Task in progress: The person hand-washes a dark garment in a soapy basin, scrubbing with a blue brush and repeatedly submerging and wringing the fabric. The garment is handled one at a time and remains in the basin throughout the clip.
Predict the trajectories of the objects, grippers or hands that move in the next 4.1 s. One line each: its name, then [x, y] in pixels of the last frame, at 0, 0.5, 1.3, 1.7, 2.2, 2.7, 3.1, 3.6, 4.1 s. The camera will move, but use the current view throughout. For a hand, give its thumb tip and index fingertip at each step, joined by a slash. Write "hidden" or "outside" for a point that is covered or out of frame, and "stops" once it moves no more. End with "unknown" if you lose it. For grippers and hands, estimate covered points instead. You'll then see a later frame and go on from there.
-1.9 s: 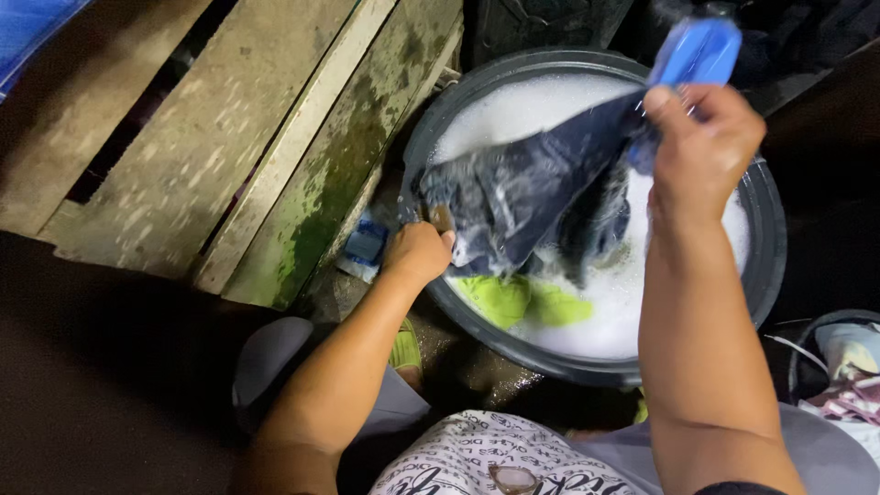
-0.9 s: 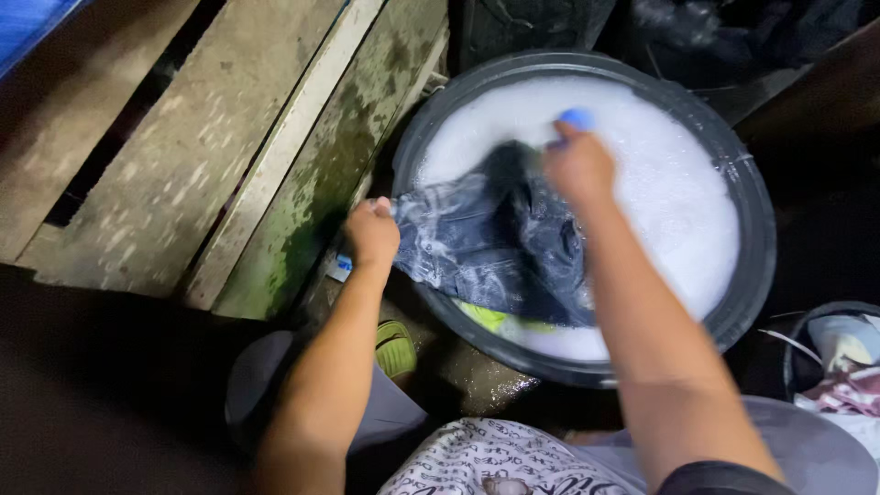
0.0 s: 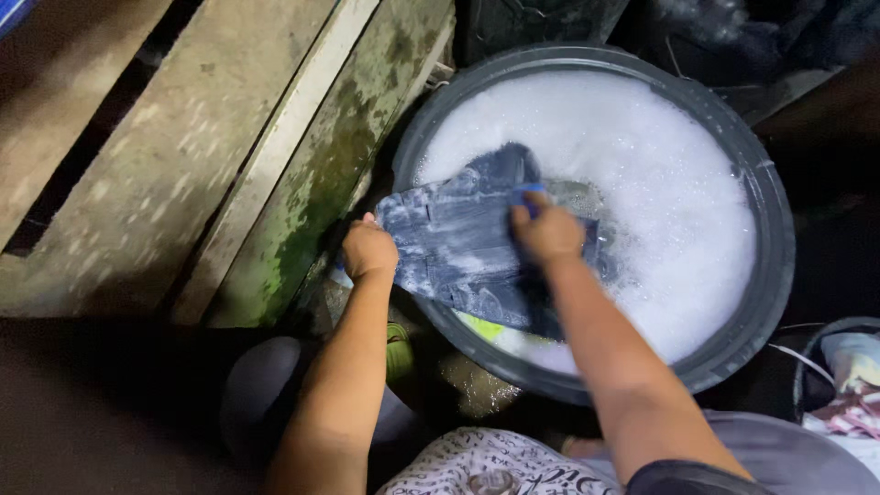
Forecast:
dark blue denim shorts: [481, 245] [477, 246] [469, 261] [508, 243] [525, 247] [471, 262] [485, 254] [479, 253] [489, 241]
blue scrub brush: [528, 201] [529, 197] [443, 189] [428, 221] [463, 222] [473, 198] [551, 199] [547, 220] [634, 240]
left hand: [368, 215]/[370, 232] [370, 214]/[373, 232] [374, 220]/[375, 238] [375, 218]/[377, 235] [372, 217]/[376, 232] [373, 217]/[376, 232] [375, 216]/[379, 231] [368, 215]/[372, 230] [411, 218]/[407, 223]
right hand: [513, 207]/[523, 195] [516, 199]/[522, 184] [440, 200]/[443, 184] [420, 236]/[423, 217] [459, 242]/[461, 226] [463, 209]/[466, 192] [537, 197]/[547, 184] [541, 223]/[549, 215] [583, 247]/[609, 263]

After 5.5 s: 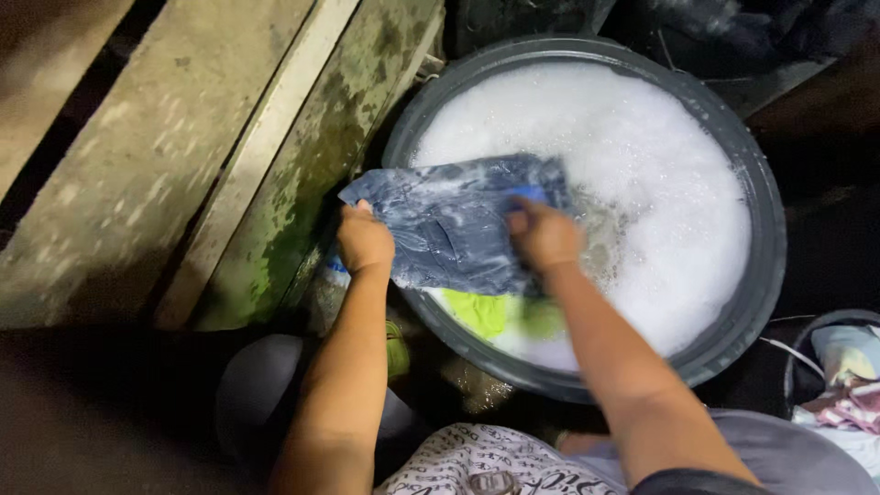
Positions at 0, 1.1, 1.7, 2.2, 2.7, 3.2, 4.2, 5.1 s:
dark blue denim shorts: [461, 227] [458, 227] [485, 219] [476, 211] [500, 217] [498, 216] [449, 225] [466, 226]
blue scrub brush: [524, 201] [493, 205] [399, 206] [438, 218] [437, 198] [432, 183] [464, 184] [549, 207]
right hand: [509, 212]/[513, 196] [481, 214]/[482, 197] [410, 219]/[407, 201] [437, 233]/[435, 218] [429, 210]/[433, 196] [423, 193]/[426, 180] [452, 194]/[456, 181] [531, 211]/[539, 198]

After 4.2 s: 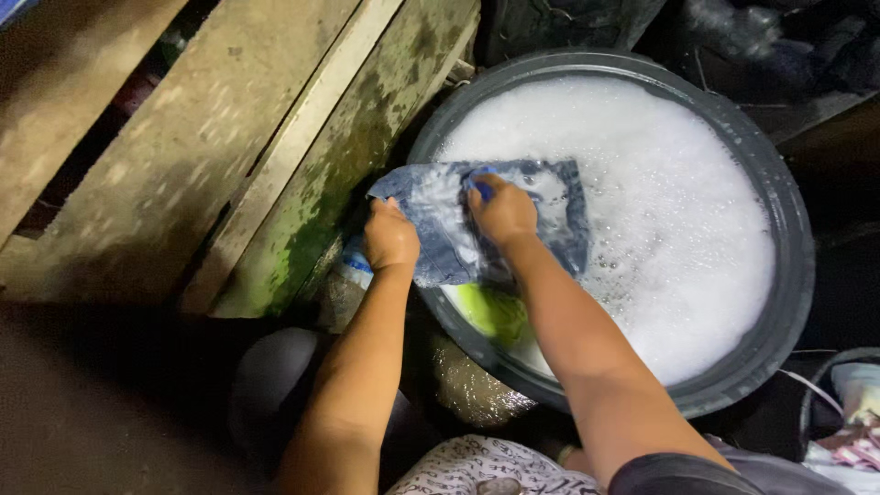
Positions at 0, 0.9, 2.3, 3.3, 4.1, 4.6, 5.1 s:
dark blue denim shorts: [465, 227] [481, 229] [504, 208] [494, 228] [561, 213] [664, 223] [551, 248]
blue scrub brush: [483, 187] [566, 215] [466, 209] [637, 218] [778, 150] outside [713, 164]
left hand: [392, 200]/[387, 209] [393, 200]/[388, 209] [391, 198]/[389, 208] [427, 203]/[415, 202] [443, 177]/[441, 198] [603, 256]/[605, 221] [463, 234]/[461, 215]
right hand: [471, 196]/[474, 183] [548, 217]/[557, 206] [461, 224]/[463, 205] [598, 234]/[609, 228] [745, 162]/[751, 190] outside [684, 169]/[692, 176]

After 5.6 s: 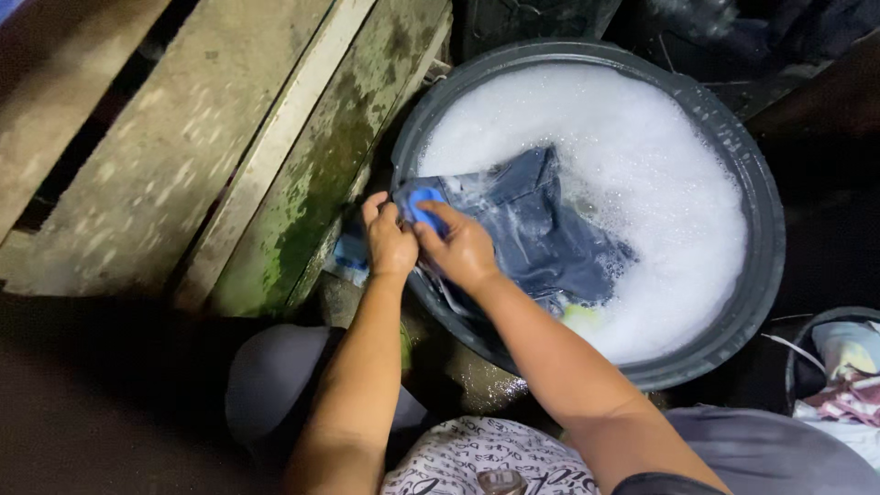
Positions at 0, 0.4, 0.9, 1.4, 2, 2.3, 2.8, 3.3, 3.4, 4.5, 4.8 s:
dark blue denim shorts: [516, 234] [474, 244] [530, 225] [527, 224] [514, 230] [490, 232] [482, 233] [490, 233] [461, 236] [511, 225] [479, 235]
blue scrub brush: [426, 210] [488, 194] [472, 201] [458, 183] [430, 215] [525, 198] [510, 197] [520, 200] [484, 199] [445, 231] [502, 200]
right hand: [424, 226]/[427, 204] [480, 198]/[483, 188] [464, 217]/[464, 204] [451, 201]/[453, 184] [446, 224]/[451, 208] [507, 202]/[514, 191] [494, 206]/[499, 195] [505, 202]/[512, 191] [472, 218]/[479, 204] [443, 249]/[445, 227] [490, 207]/[496, 194]

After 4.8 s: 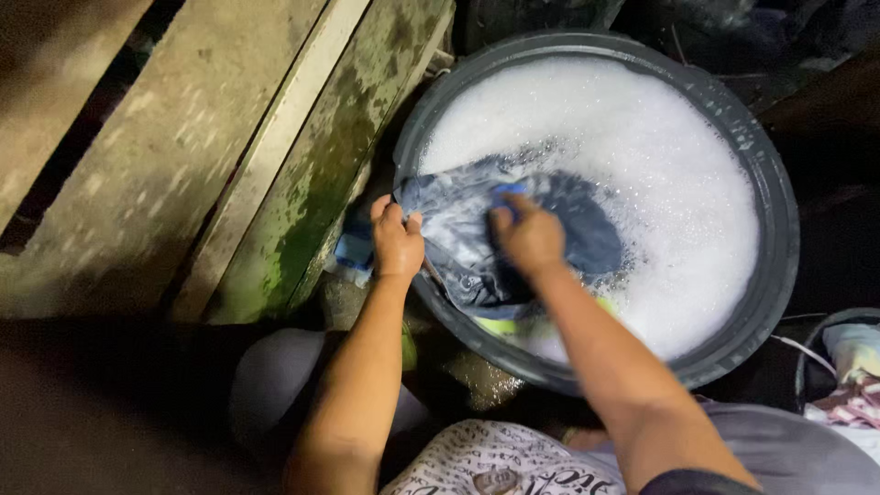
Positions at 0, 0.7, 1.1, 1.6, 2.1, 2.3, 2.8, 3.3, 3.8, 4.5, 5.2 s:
dark blue denim shorts: [484, 237] [519, 232] [530, 227] [524, 229] [518, 230] [499, 229] [484, 235] [486, 240] [485, 242] [486, 259] [484, 246]
blue scrub brush: [507, 201] [442, 232] [466, 211] [453, 213] [613, 171] [594, 215] [533, 192] [543, 190] [538, 182] [473, 186] [557, 200]
left hand: [417, 216]/[404, 210] [417, 217]/[404, 211] [418, 216]/[404, 209] [416, 215]/[405, 208] [464, 194]/[450, 194] [411, 178]/[416, 176] [436, 187]/[408, 152] [438, 220]/[415, 176] stops
right hand: [495, 208]/[501, 195] [438, 251]/[440, 232] [457, 224]/[463, 207] [450, 231]/[456, 210] [591, 188]/[597, 175] [570, 245]/[575, 218] [525, 210]/[529, 191] [529, 190]/[536, 181] [520, 181]/[529, 174] [475, 201]/[475, 185] [546, 206]/[554, 194]

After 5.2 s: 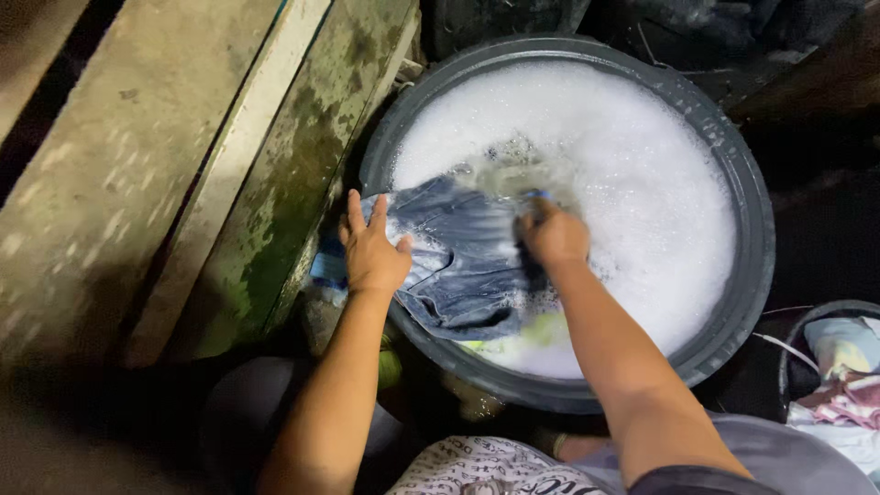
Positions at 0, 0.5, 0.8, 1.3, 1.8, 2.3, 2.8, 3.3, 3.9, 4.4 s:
dark blue denim shorts: [461, 258] [465, 258] [477, 233] [441, 259] [436, 264] [448, 276] [496, 246] [457, 259] [476, 248] [457, 262]
blue scrub brush: [533, 206] [544, 221] [450, 247] [458, 232] [443, 214] [425, 208] [409, 209] [572, 148] [577, 149] [541, 226]
left hand: [406, 242]/[381, 197] [408, 243]/[381, 199] [406, 239]/[379, 197] [405, 238]/[376, 196] [405, 237]/[376, 194] [406, 239]/[379, 194] [401, 245]/[380, 195] [406, 243]/[378, 198] [402, 226]/[377, 193] [388, 235]/[387, 201]
right hand: [522, 214]/[531, 199] [528, 228]/[537, 211] [453, 256]/[456, 239] [454, 250]/[460, 232] [442, 223]/[442, 204] [429, 224]/[433, 206] [406, 227]/[408, 208] [548, 167]/[548, 165] [562, 177]/[575, 185] [525, 238]/[525, 218]

